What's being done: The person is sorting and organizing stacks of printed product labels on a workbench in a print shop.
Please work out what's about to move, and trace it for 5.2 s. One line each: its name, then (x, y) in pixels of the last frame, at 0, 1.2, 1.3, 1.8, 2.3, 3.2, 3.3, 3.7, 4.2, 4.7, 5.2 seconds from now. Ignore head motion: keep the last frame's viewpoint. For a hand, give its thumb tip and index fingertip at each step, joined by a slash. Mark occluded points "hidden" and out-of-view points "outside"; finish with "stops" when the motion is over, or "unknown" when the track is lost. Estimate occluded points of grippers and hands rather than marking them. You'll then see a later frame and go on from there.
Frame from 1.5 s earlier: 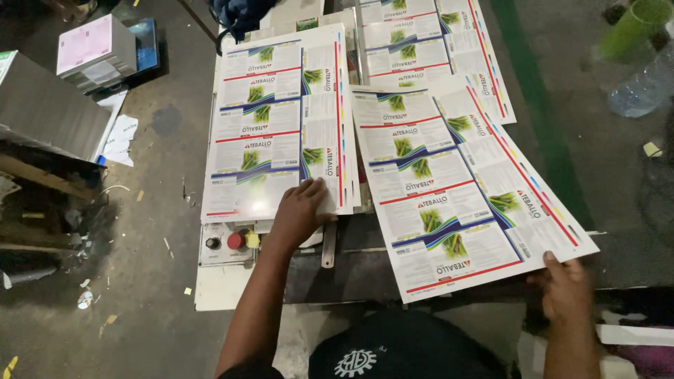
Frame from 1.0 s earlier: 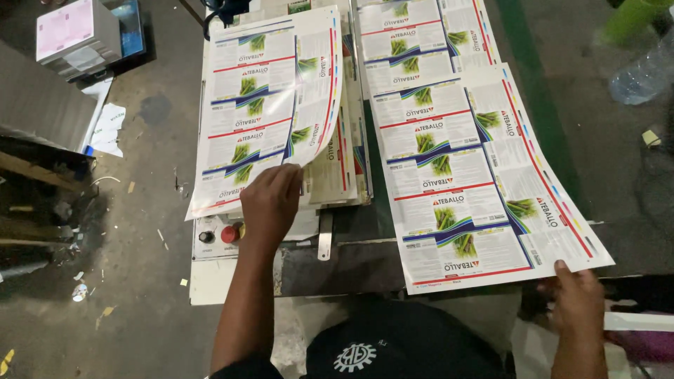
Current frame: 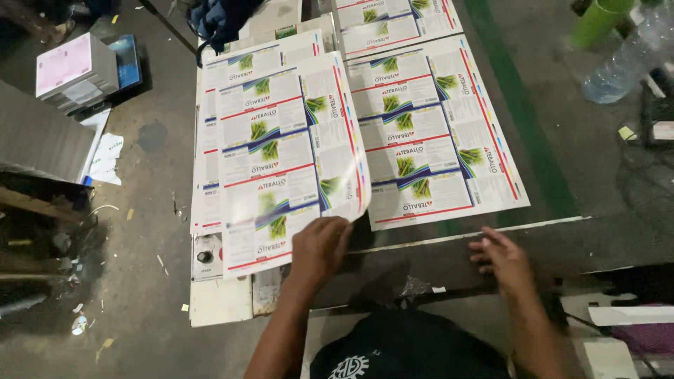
printed label sheet: (290, 160) (451, 187) (458, 185) (454, 184) (438, 158) (414, 87) stops
printed label sheet: (258, 68) (258, 68) (258, 68) (258, 68) (258, 68) (340, 175) (350, 173) (427, 182) (454, 188) (441, 186) (427, 153)
printed label sheet: hidden hidden hidden hidden hidden (253, 127) (253, 127) (253, 127) (263, 137) (263, 128) (260, 137)
left hand: (348, 228)/(345, 224) (313, 214)/(309, 207) (311, 210)/(308, 206) (309, 218)/(306, 202) (305, 216)/(304, 211) (404, 256)/(397, 241) (379, 239)/(375, 225) (319, 215)/(308, 194) (305, 207)/(304, 205) (279, 174)/(270, 177) (272, 187)/(270, 185)
right hand: (484, 241)/(483, 229) (555, 262)/(553, 255) (562, 267)/(559, 261) (559, 271)/(555, 263) (527, 233)/(526, 227) (421, 244)/(412, 236) (437, 244)/(429, 243) (523, 249)/(522, 239) (554, 272)/(555, 264) (524, 265)/(526, 256) (504, 223)/(504, 215)

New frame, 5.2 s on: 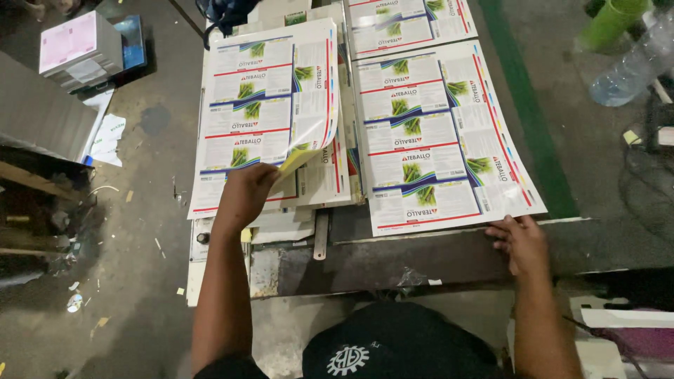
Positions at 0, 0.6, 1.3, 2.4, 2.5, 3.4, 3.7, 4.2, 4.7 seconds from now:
printed label sheet: (437, 139) (410, 33) (410, 33) (410, 33) (410, 33) hidden hidden hidden hidden
printed label sheet: (269, 118) (273, 111) (377, 176) (445, 156) (440, 149) (404, 23) stops
printed label sheet: hidden hidden (265, 110) (283, 135) (284, 137) (347, 162) (398, 173) (456, 178) (450, 179)
left hand: (277, 173)/(275, 170) (313, 188)/(313, 179) (341, 206)/(341, 196) (317, 190)/(314, 189) (320, 194)/(318, 193) (398, 243)/(394, 229) (332, 195)/(326, 185) (325, 203)/(314, 188) (298, 167)/(291, 169)
right hand: (507, 218)/(507, 211) (455, 234)/(451, 221) (477, 236)/(475, 226) (521, 235)/(523, 226) (516, 223)/(518, 216) (436, 242)/(431, 248) (495, 246)/(490, 242) (547, 263)/(544, 257) (539, 270)/(536, 263)

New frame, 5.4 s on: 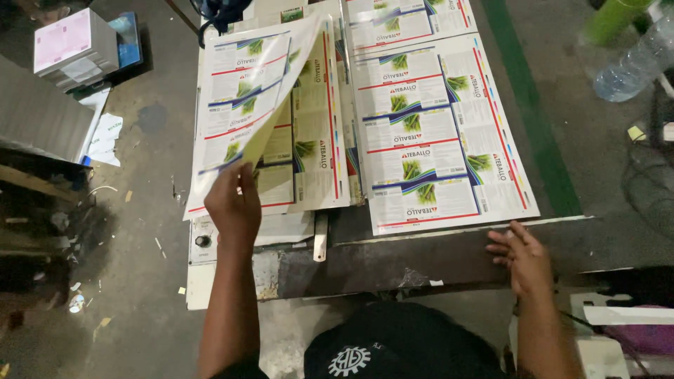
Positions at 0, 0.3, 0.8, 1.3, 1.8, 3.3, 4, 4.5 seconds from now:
printed label sheet: (253, 114) (295, 133) (342, 194) (431, 180) (458, 187) (411, 32) stops
printed label sheet: hidden hidden (262, 113) (262, 113) (260, 121) (339, 175) (445, 178) (463, 185)
left hand: (255, 168)/(254, 166) (367, 217)/(367, 208) (384, 240)/(381, 223) (318, 209)/(310, 192) (294, 177)/(290, 175) (420, 265)/(415, 254) (324, 217)/(314, 192) (298, 187)/(296, 187)
right hand: (508, 233)/(507, 221) (451, 238)/(445, 225) (452, 242)/(444, 235) (529, 250)/(528, 239) (551, 272)/(553, 260) (428, 254)/(416, 251) (546, 250)/(543, 241) (562, 270)/(559, 262)

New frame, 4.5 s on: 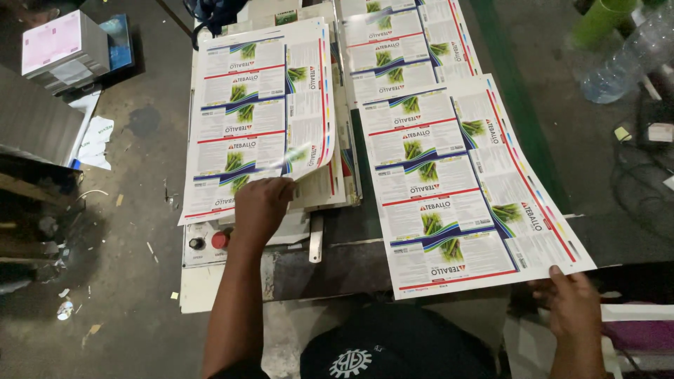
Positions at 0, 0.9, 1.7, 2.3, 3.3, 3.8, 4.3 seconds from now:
printed label sheet: (458, 184) (400, 9) stops
printed label sheet: (261, 121) (252, 127) (344, 174) (441, 176) (427, 160) (441, 113) (441, 113)
printed label sheet: hidden hidden (256, 129) (256, 129) (255, 153) (293, 177) (367, 195)
left hand: (293, 188)/(291, 188) (256, 177)/(252, 176) (381, 245)/(375, 230) (310, 221)/(302, 198) (297, 215)/(294, 213) (352, 237)/(350, 235) (411, 277)/(404, 263)
right hand: (553, 268)/(550, 260) (513, 227)/(512, 219) (442, 242)/(436, 236) (532, 249)/(533, 238) (519, 223)/(520, 216) (468, 247)/(465, 234) (437, 255)/(433, 259)

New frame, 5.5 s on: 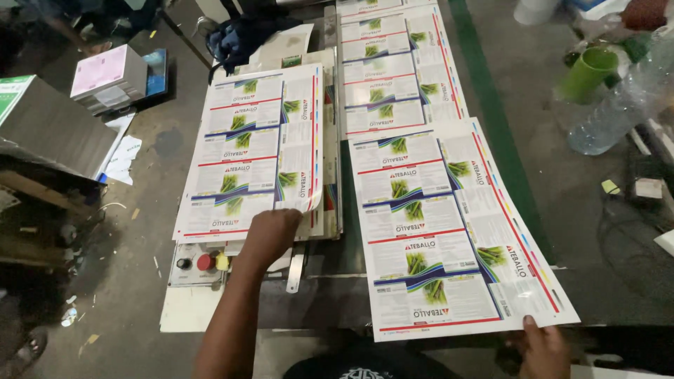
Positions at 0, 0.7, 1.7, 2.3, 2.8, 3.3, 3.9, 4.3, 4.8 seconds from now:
printed label sheet: (442, 226) (376, 184) (274, 62) (274, 62) (274, 62) (274, 62) (274, 62) (274, 62) hidden
printed label sheet: (253, 149) (138, 163) (96, 214) (294, 188) (368, 205) (343, 187) (285, 86) stops
printed label sheet: hidden hidden (188, 150) (188, 150) (205, 148) (195, 162) (201, 190) (253, 196) (349, 208)
left hand: (296, 223)/(294, 225) (259, 221)/(259, 221) (351, 261)/(351, 252) (274, 233)/(267, 214) (259, 223)/(255, 225) (269, 231)/(269, 228) (313, 261)/(313, 255) (343, 278)/(343, 266) (284, 235)/(275, 209)
right hand: (529, 318)/(526, 312) (474, 265)/(474, 264) (395, 274)/(390, 261) (446, 268)/(445, 260) (495, 303)/(495, 295) (474, 280)/(475, 271) (413, 276)/(412, 262) (392, 275)/(387, 273) (475, 287)/(475, 279)

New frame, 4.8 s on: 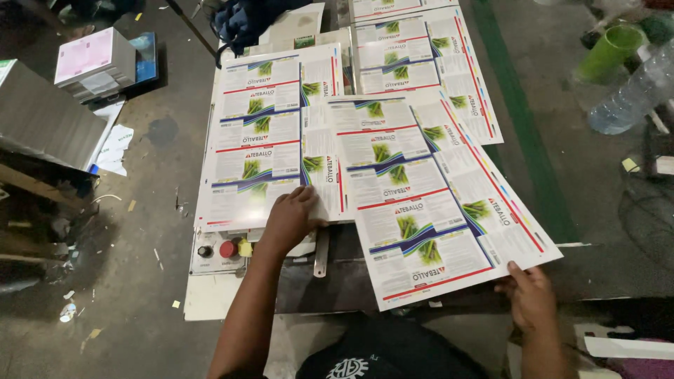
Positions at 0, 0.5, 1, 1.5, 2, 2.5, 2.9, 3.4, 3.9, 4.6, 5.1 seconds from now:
printed label sheet: (427, 192) (464, 195) (446, 181) (389, 43) (389, 43) (389, 43) (389, 43) (389, 43) (389, 43) (389, 43) hidden
printed label sheet: (276, 135) (274, 132) (274, 131) (257, 130) (325, 185) (376, 185) (439, 190) (453, 196) (437, 169) (401, 111) (401, 111)
printed label sheet: hidden hidden hidden hidden (264, 132) (264, 132) (264, 132) (268, 136) (277, 155) (331, 192) (399, 190)
left hand: (325, 224)/(314, 198) (293, 188)/(292, 191) (291, 190)/(287, 189) (258, 178)/(255, 176) (403, 264)/(399, 258) (345, 233)/(343, 225) (320, 226)/(311, 204) (286, 186)/(285, 185) (315, 209)/(313, 208) (420, 275)/(411, 266) (331, 228)/(324, 211)
right hand: (512, 264)/(510, 257) (537, 287)/(535, 280) (508, 272)/(505, 268) (500, 248)/(504, 237) (417, 261)/(408, 256) (480, 251)/(475, 246) (533, 269)/(531, 263) (547, 286)/(544, 280) (521, 248)/(520, 243) (432, 263)/(418, 264) (505, 257)/(503, 252)

